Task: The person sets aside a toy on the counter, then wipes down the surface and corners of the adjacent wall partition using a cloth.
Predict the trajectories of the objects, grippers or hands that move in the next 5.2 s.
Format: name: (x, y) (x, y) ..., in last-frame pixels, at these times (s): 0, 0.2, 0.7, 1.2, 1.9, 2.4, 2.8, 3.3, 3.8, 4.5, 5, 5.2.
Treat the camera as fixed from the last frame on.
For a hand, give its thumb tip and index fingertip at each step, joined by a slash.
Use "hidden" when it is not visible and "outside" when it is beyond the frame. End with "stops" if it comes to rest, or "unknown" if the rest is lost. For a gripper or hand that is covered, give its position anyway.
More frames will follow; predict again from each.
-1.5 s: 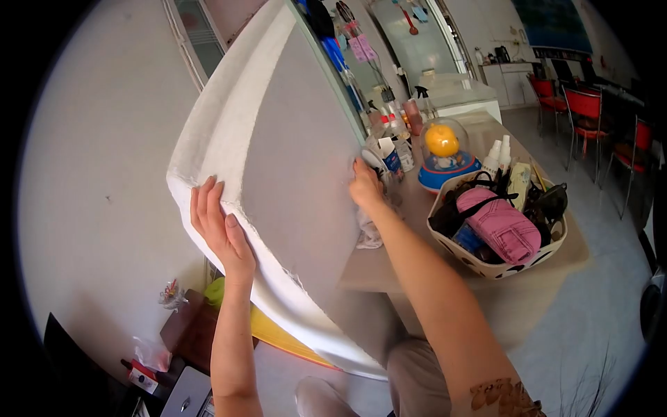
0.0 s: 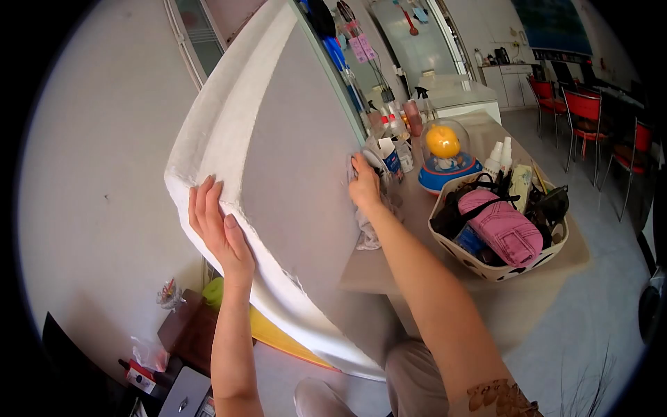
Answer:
gray cleaning cloth: (365, 222) (364, 226) (365, 226) (336, 163) (249, 192) (318, 145) (334, 179) (315, 256) (362, 234) (352, 250) (366, 316) (374, 258)
right hand: (354, 172)/(354, 156) (357, 188)/(355, 171) (359, 183)/(355, 165) (291, 171)/(271, 143) (261, 195)/(252, 166) (301, 89)/(307, 81) (317, 175)/(341, 157) (314, 259)/(332, 226) (354, 215)/(359, 209) (345, 233)/(352, 234) (350, 293)/(348, 283) (363, 226)/(363, 208)

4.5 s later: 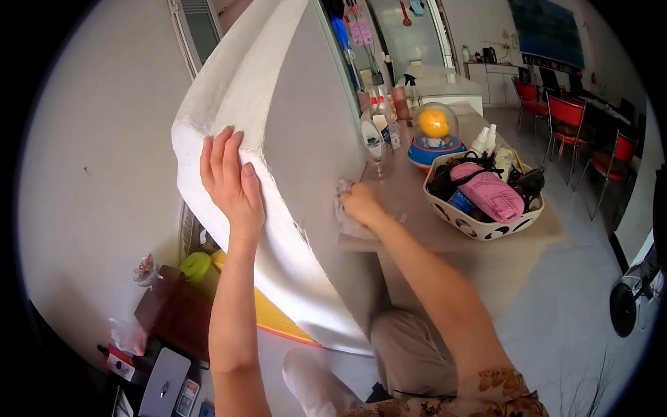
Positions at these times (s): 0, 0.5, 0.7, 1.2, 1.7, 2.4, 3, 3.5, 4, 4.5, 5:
gray cleaning cloth: (347, 214) (368, 271) (370, 219) (333, 275) (381, 217) (323, 258) (347, 287) (364, 331) (349, 287) (369, 346) (373, 327)
left hand: (246, 162)/(240, 135) (247, 162)/(241, 134) (247, 162)/(240, 134) (247, 162)/(240, 134) (246, 164)/(239, 136) (283, 315)/(281, 301) (299, 360)/(302, 352) (287, 365)/(288, 357) (283, 369)/(285, 361) (274, 374)/(276, 366) (269, 378)/(273, 371)
right hand: (342, 196)/(347, 199) (354, 247)/(349, 240) (363, 189)/(362, 173) (333, 261)/(336, 253) (373, 190)/(367, 191) (328, 265)/(332, 236) (350, 287)/(358, 267) (365, 318)/(378, 309) (343, 302)/(353, 283) (371, 336)/(374, 329) (371, 334)/(372, 324)

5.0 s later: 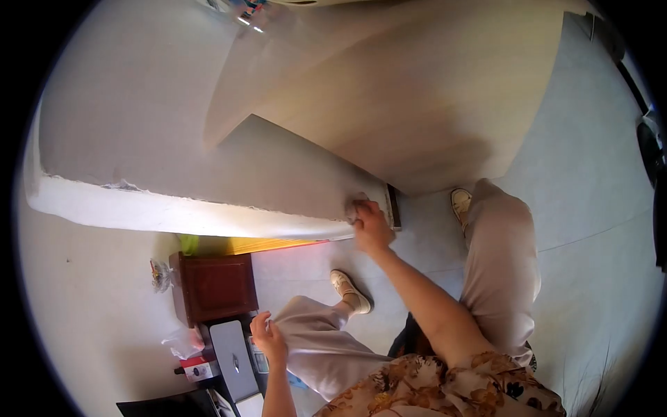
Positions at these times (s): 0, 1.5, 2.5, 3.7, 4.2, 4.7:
gray cleaning cloth: (355, 210) (346, 199) (353, 202) (344, 203) stops
right hand: (356, 221)/(352, 207) (343, 203)/(346, 194) (350, 201)/(353, 196) (342, 206)/(342, 201) stops

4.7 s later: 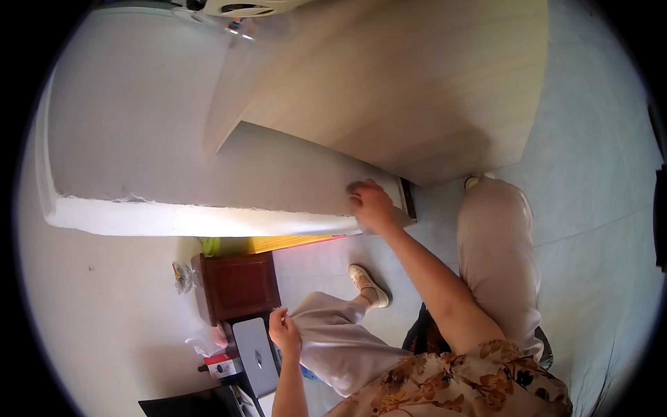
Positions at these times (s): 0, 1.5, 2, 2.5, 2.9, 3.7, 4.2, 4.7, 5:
gray cleaning cloth: (355, 195) (386, 205) (365, 200) (354, 194) (355, 193) (363, 196) (334, 195) (352, 200) (366, 202)
right hand: (350, 201)/(351, 196) (379, 197)/(385, 190) (359, 197)/(366, 186) (353, 201)/(360, 190) (353, 199)/(361, 188) (360, 197)/(368, 185) (334, 198)/(342, 188) (350, 200)/(356, 193) (357, 200)/(364, 192)

